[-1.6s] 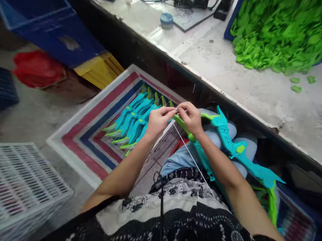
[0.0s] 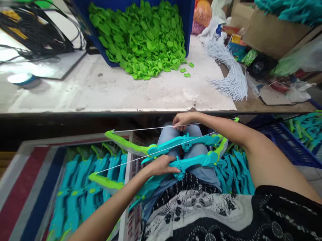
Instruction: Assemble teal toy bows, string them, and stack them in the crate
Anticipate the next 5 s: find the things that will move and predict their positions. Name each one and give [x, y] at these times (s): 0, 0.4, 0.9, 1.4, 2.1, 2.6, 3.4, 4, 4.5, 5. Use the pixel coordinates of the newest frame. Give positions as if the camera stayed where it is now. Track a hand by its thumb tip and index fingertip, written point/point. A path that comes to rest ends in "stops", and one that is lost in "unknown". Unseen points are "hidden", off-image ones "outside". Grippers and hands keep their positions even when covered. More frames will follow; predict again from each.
teal toy bow with green tips: [179, 166] [182, 163] [187, 161] stops
small green plastic cap: [187, 75] [186, 75] [196, 99] [190, 161] [188, 165] [188, 167] [189, 165] stops
small green plastic cap: [183, 70] [183, 70] [183, 70] [183, 70] [183, 70] [183, 70] [182, 72] [197, 128] [192, 140] [191, 140]
white bow string: [164, 150] [168, 145] [171, 143] [176, 143] [176, 144] [177, 144] [150, 138] stops
left hand: [180, 171]/[173, 168] [183, 162]/[181, 158] [185, 142]/[187, 133] [183, 159]/[184, 156] [184, 158]/[186, 157] [190, 163]/[185, 161] [179, 137]/[179, 135] [182, 136]/[182, 136] [187, 133]/[186, 134] [188, 133]/[186, 135]
right hand: [174, 135]/[174, 132] [189, 79]/[185, 77] [198, 93]/[196, 97] [190, 162]/[187, 160] [188, 163]/[185, 160] [186, 170]/[188, 154] [183, 70]/[182, 73] [197, 132]/[197, 133] [192, 144]/[193, 139] [191, 143]/[191, 139]

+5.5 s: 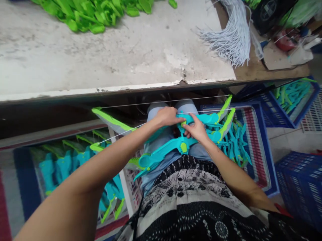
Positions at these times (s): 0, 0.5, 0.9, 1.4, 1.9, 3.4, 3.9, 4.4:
teal toy bow with green tips: [183, 145] [183, 145] [183, 145] [183, 145] [183, 145] [184, 125] [157, 154] [77, 200]
teal toy bow with green tips: [183, 120] [184, 120] [184, 120] [184, 121] [184, 121] [178, 121] [149, 155] [63, 204]
small green plastic cap: [184, 147] [184, 147] [184, 147] [184, 147] [184, 147] [183, 125] [151, 156] [74, 208]
white bow string: [128, 131] [128, 131] [128, 131] [128, 131] [128, 131] [186, 113] [134, 158] [37, 236]
left hand: [185, 119]/[175, 118] [185, 119]/[177, 121] [187, 120]/[178, 120] [187, 120]/[179, 120] [186, 122]/[179, 120] [174, 128]/[177, 120] [142, 159]/[147, 148] [86, 201]/[78, 206]
right hand: [182, 125]/[188, 114] [180, 125]/[185, 113] [182, 125]/[184, 114] [179, 125]/[183, 114] [178, 126]/[182, 114] [242, 123]/[243, 120] unknown

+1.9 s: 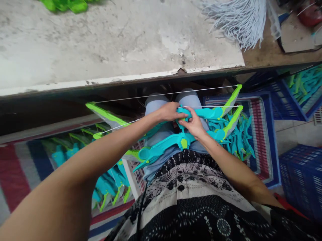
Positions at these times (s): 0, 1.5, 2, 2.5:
teal toy bow with green tips: [184, 140] [184, 119] [155, 149] [87, 188]
teal toy bow with green tips: [184, 115] [178, 116] [146, 152] [76, 189]
small green plastic cap: [184, 143] [183, 119] [150, 152] [85, 194]
white bow string: [204, 106] [185, 103] [146, 134] [50, 221]
left hand: [186, 116]/[179, 113] [173, 122]/[177, 114] [141, 154]/[146, 143] [95, 188]/[89, 193]
right hand: [178, 120]/[183, 107] [249, 118]/[250, 115] unknown

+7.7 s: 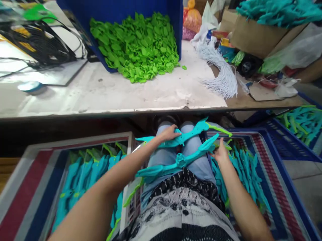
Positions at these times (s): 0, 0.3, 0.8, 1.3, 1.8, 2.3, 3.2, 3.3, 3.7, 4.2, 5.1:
teal toy bow with green tips: [179, 138] [181, 136] [183, 136] [187, 136] [187, 136] [186, 136] [182, 135] [183, 135] [182, 135] [183, 132] [184, 133]
teal toy bow with green tips: [181, 162] [183, 162] [183, 162] [183, 162] [183, 162] [183, 162] [183, 162] [183, 162] [183, 162] [183, 162] [185, 157]
small green plastic cap: hidden hidden hidden [182, 92] [189, 125] [193, 139] [183, 133] [183, 134] [184, 133] stops
small green plastic cap: hidden hidden hidden [184, 82] [184, 82] [184, 82] [184, 82] [184, 82] [184, 82] [182, 81] [191, 98]
left hand: [180, 135]/[177, 130] [181, 134]/[179, 128] [184, 133]/[183, 127] [187, 131]/[186, 126] [189, 127]/[190, 130] [184, 133]/[184, 131] [185, 130]/[183, 130] [185, 130]/[183, 130] [185, 131]/[183, 131] [181, 133]/[181, 133] [185, 152]/[180, 152]
right hand: [219, 136]/[214, 147] [196, 118]/[195, 122] [166, 74]/[166, 69] [178, 94]/[177, 96] [189, 128]/[186, 126] [194, 140]/[192, 140] [184, 132]/[187, 131] [184, 133]/[187, 129] [182, 135]/[185, 132] [181, 81]/[185, 80] [191, 98]/[191, 99]

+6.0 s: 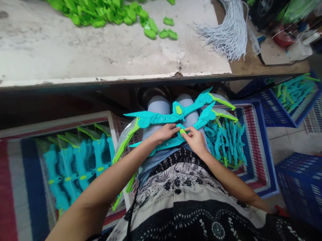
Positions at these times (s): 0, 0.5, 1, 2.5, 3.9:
teal toy bow with green tips: [182, 134] [182, 133] [178, 140] [179, 136] [179, 136]
small green plastic cap: [183, 133] [180, 136] [177, 140] hidden [173, 138]
left hand: [183, 127]/[178, 131] [186, 126]/[180, 133] [170, 135]/[167, 130] [173, 133]/[169, 132] [235, 123]/[232, 126]
right hand: [182, 133]/[183, 132] [178, 132]/[184, 124] [191, 129]/[190, 125] unknown

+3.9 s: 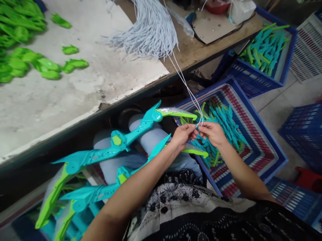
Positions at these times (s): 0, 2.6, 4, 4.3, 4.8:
white bow string: [185, 84] [144, 143] stops
white bow string: [183, 78] [194, 91] [210, 146] [205, 143] [204, 158]
left hand: [198, 124]/[196, 130] [146, 172]/[149, 166] [208, 160]/[207, 161] [211, 160]/[209, 161] [205, 160]/[200, 163]
right hand: [197, 127]/[197, 126] [212, 146]/[210, 144] [212, 157]/[210, 160] [209, 158]/[207, 158] [208, 157]/[209, 148]

